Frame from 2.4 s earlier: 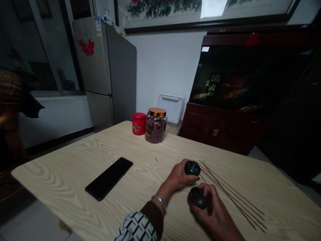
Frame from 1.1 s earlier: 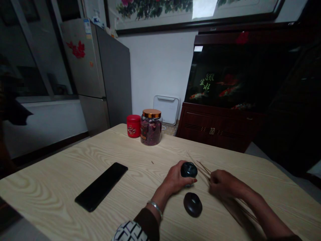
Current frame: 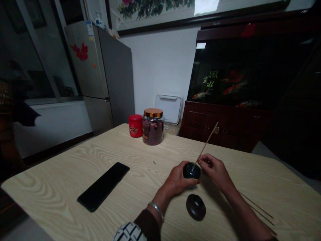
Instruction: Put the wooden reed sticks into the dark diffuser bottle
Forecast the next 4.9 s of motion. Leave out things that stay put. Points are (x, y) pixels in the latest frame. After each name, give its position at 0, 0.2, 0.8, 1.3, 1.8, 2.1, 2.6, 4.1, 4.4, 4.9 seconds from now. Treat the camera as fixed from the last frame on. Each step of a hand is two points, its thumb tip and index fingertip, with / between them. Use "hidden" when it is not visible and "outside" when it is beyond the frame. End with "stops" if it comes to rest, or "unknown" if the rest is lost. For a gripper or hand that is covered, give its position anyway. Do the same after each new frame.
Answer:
wooden reed stick: hidden hidden (220, 185) (234, 145) (220, 144) (208, 147) (209, 147) (209, 147) (209, 147) hidden
wooden reed stick: hidden hidden hidden hidden hidden hidden (224, 185) (237, 144) (230, 142) (211, 146)
right hand: (199, 160)/(198, 162) (207, 160)/(207, 164) (224, 184)/(223, 185) (232, 145)/(232, 147) (214, 150)/(214, 151) (202, 156)/(202, 160) (228, 181)/(228, 182) (233, 146)/(234, 147) (220, 148)/(222, 149) (211, 159)/(212, 163)

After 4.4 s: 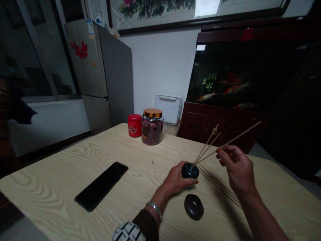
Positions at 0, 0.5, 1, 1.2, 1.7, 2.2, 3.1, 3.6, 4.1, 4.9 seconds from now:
wooden reed stick: (228, 143) (210, 147) stops
wooden reed stick: hidden hidden (220, 186) (219, 186) (235, 149) (233, 142) (203, 144) (203, 144) (203, 144) hidden
wooden reed stick: hidden hidden hidden hidden (228, 196) (228, 196) (228, 196) (219, 187) (244, 145) (206, 146)
right hand: (218, 149)/(221, 150) (210, 159)/(210, 164) (223, 180)/(223, 183) (222, 181)/(222, 183) (233, 150)/(232, 147) (222, 147)/(222, 147) (220, 170)/(220, 174) (222, 183)/(220, 184) (238, 148)/(239, 145) (201, 157)/(201, 158)

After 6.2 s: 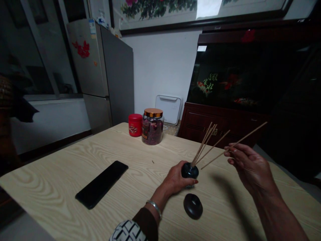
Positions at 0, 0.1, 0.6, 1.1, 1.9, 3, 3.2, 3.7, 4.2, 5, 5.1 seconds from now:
dark glass diffuser bottle: (190, 173) (190, 173) (190, 172) (190, 173) (193, 165) (209, 173) (209, 173) (209, 173) (193, 160) (189, 176) (189, 177)
wooden reed stick: (234, 145) (233, 144) (225, 141) (205, 145) hidden hidden hidden hidden hidden hidden hidden
left hand: (198, 183)/(191, 166) (198, 184)/(192, 166) (198, 183)/(192, 166) (197, 183)/(192, 166) (195, 184)/(185, 158) unknown
right hand: (230, 149)/(230, 146) (226, 148)/(228, 146) (212, 150)/(212, 150) (197, 159)/(197, 162) (193, 162)/(195, 155) unknown

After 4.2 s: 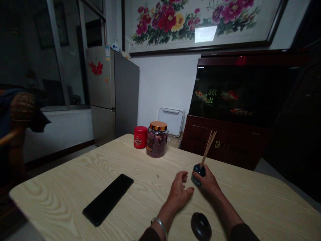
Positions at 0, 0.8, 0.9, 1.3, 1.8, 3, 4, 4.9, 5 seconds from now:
dark glass diffuser bottle: (199, 175) (196, 192) (197, 193) (197, 192) (196, 192) stops
dark round bottle cap: (201, 226) (201, 226) (201, 226) (201, 226) (215, 182) (199, 181) stops
left hand: (193, 190)/(189, 173) (205, 206)/(197, 182) stops
right hand: (194, 172)/(198, 166) (236, 184)/(238, 190) (239, 205)/(240, 207) (218, 221)/(213, 210) (213, 189)/(212, 172) (209, 172)/(212, 162) (199, 184)/(201, 166) (198, 183)/(196, 173) (198, 184)/(196, 173)

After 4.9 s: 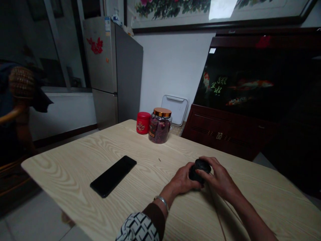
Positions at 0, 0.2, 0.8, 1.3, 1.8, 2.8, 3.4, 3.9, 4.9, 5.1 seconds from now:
dark glass diffuser bottle: (196, 175) (197, 175) (208, 187) (208, 187) (208, 187) (198, 176) stops
dark round bottle cap: (202, 167) (203, 168) (213, 172) (213, 172) (213, 172) (202, 166) (203, 170) (202, 168) (215, 197) (201, 212)
left hand: (204, 189)/(200, 167) (204, 189)/(200, 167) (197, 188)/(185, 195) (208, 111)/(205, 153) (198, 129)/(195, 159) (206, 188)/(200, 170) (208, 191)/(200, 171) stops
right hand: (200, 169)/(199, 160) (200, 169)/(199, 159) (222, 200)/(229, 217) outside (307, 147)/(296, 184) (199, 169)/(200, 163) (203, 178)/(195, 155) (201, 176)/(197, 157) (213, 201)/(215, 188) (202, 218)/(210, 213)

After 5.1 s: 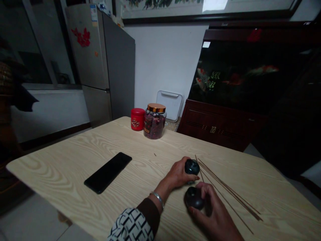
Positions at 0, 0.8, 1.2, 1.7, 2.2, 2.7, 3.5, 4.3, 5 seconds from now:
wooden reed stick: (222, 195) (207, 185) (239, 143) (225, 140) (208, 142) stops
wooden reed stick: hidden hidden hidden hidden hidden (211, 181) (228, 139) (201, 139) (201, 139)
right hand: (194, 205)/(202, 199) (205, 181)/(206, 182) (228, 147)/(228, 150) (211, 149)/(212, 152) (207, 159)/(207, 164) (214, 183)/(213, 182) (227, 142)/(226, 143) (213, 150)/(212, 153) (215, 174)/(215, 176)

